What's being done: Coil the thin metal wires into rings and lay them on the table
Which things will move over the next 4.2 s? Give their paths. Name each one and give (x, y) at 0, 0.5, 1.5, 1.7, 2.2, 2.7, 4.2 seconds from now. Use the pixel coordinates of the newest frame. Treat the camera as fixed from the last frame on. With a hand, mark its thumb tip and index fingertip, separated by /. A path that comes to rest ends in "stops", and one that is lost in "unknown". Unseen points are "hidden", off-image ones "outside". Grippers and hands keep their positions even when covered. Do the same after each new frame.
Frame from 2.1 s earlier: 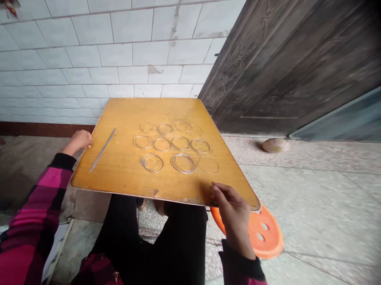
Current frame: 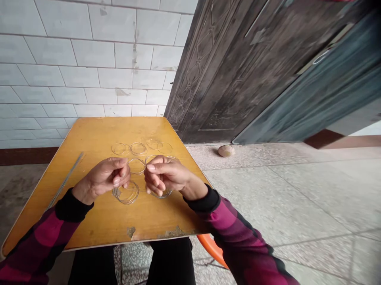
thin metal wire: (137, 161) (136, 184) (137, 174) (134, 160) (136, 162) stops
left hand: (128, 162)/(121, 177) (135, 176)/(133, 191) (131, 168)/(131, 171) (125, 159)/(124, 161) (128, 161)/(128, 164) stops
right hand: (147, 165)/(157, 183) (141, 184)/(156, 193) (140, 156)/(140, 171) (138, 169)/(134, 141) (131, 190)/(145, 140) (133, 180)/(145, 140) (134, 184)/(144, 136)

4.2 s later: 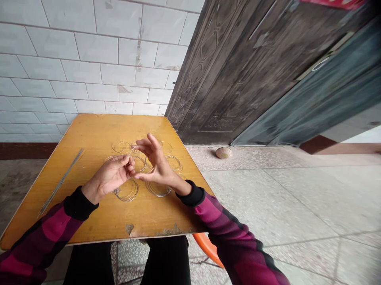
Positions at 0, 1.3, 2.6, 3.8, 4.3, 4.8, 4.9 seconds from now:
thin metal wire: (138, 162) (138, 162) (136, 156) (134, 159) (131, 156) (133, 151) (134, 150)
left hand: (131, 157)/(130, 163) (132, 160)/(133, 163) (126, 153)/(128, 156) (128, 157)/(126, 163) (123, 154)/(123, 158) (120, 146)/(119, 146) (118, 146)/(118, 146)
right hand: (135, 181)/(147, 134) (132, 175)/(146, 135) (131, 176)/(146, 134) (130, 184)/(133, 145) (138, 165)/(135, 140) (144, 147)/(142, 149) (148, 143)/(145, 146)

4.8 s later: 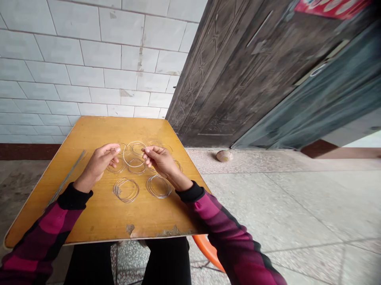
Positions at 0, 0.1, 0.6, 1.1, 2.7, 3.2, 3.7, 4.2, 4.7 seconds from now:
thin metal wire: (135, 154) (136, 152) (187, 170) (168, 184) hidden hidden hidden hidden hidden
thin metal wire: hidden hidden hidden hidden (57, 178) (94, 195) (127, 243) (149, 265) outside
left hand: (122, 148)/(121, 148) (121, 148)/(120, 148) (122, 159)/(123, 157) (81, 215)/(82, 209) (55, 173)/(51, 174) (94, 204)/(92, 198) (128, 234)/(126, 225) (93, 222)/(96, 239) (82, 263)/outside
right hand: (145, 150)/(143, 152) (149, 146)/(146, 149) (200, 173)/(197, 173) (183, 181)/(182, 184) (167, 198)/(164, 192) (142, 226)/(139, 213) (134, 279)/outside (198, 270)/(180, 261) (201, 270)/outside

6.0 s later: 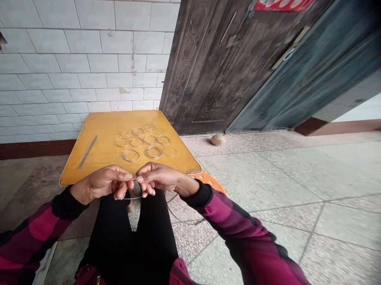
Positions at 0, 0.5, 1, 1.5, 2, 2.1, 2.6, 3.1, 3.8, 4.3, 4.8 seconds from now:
thin metal wire: (134, 189) (130, 196) (133, 188) (142, 164) (140, 167) (140, 167) (142, 164) (139, 161) (135, 161) (138, 164) (139, 165)
left hand: (131, 177)/(130, 189) (129, 186)/(129, 195) (130, 179)/(130, 180) (131, 162)/(129, 161) (135, 165)/(133, 166) (135, 165)/(134, 166) (138, 162)/(136, 165) (132, 160)/(131, 163) (128, 158)/(127, 160) (132, 162)/(131, 163) (132, 161)/(131, 165)
right hand: (137, 180)/(140, 186) (132, 189)/(132, 194) (136, 172)/(135, 177) (137, 193)/(155, 145) (125, 190)/(151, 149) (126, 187)/(151, 149) (133, 176)/(153, 149) (157, 154)/(154, 149) (153, 155)/(153, 159) (136, 191)/(146, 144) (130, 181)/(146, 146)

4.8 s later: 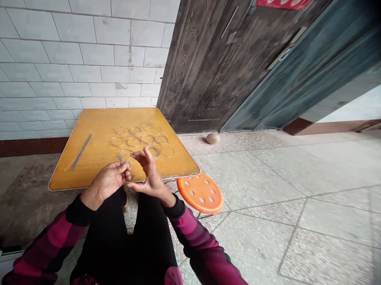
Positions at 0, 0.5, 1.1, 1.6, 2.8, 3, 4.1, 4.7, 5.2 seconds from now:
left hand: (129, 165)/(127, 168) (130, 166)/(128, 168) (131, 166)/(129, 168) (130, 165)/(128, 167) (133, 167)/(132, 170) (133, 168)/(132, 170) (135, 174)/(132, 179) (124, 160)/(140, 167) (120, 155)/(139, 169)
right hand: (126, 187)/(144, 148) (128, 182)/(145, 148) (128, 182)/(146, 147) (147, 160)/(141, 161) (126, 183)/(151, 151) (129, 182)/(152, 151) (139, 174)/(137, 175) (143, 165)/(142, 167) (139, 165)/(139, 169)

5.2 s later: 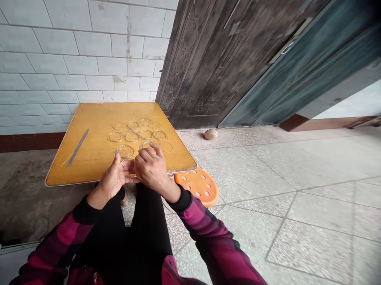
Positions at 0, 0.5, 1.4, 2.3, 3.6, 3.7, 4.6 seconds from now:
thin metal wire: (132, 168) (130, 167) (133, 163) (155, 147) hidden hidden hidden
left hand: (117, 151)/(137, 164) (118, 149)/(136, 163) (121, 155)/(132, 160) (113, 164)/(112, 163) unknown
right hand: (136, 161)/(136, 165) (136, 161)/(136, 165) (142, 158)/(141, 162) (164, 143)/(162, 145) (165, 159)/(163, 158) stops

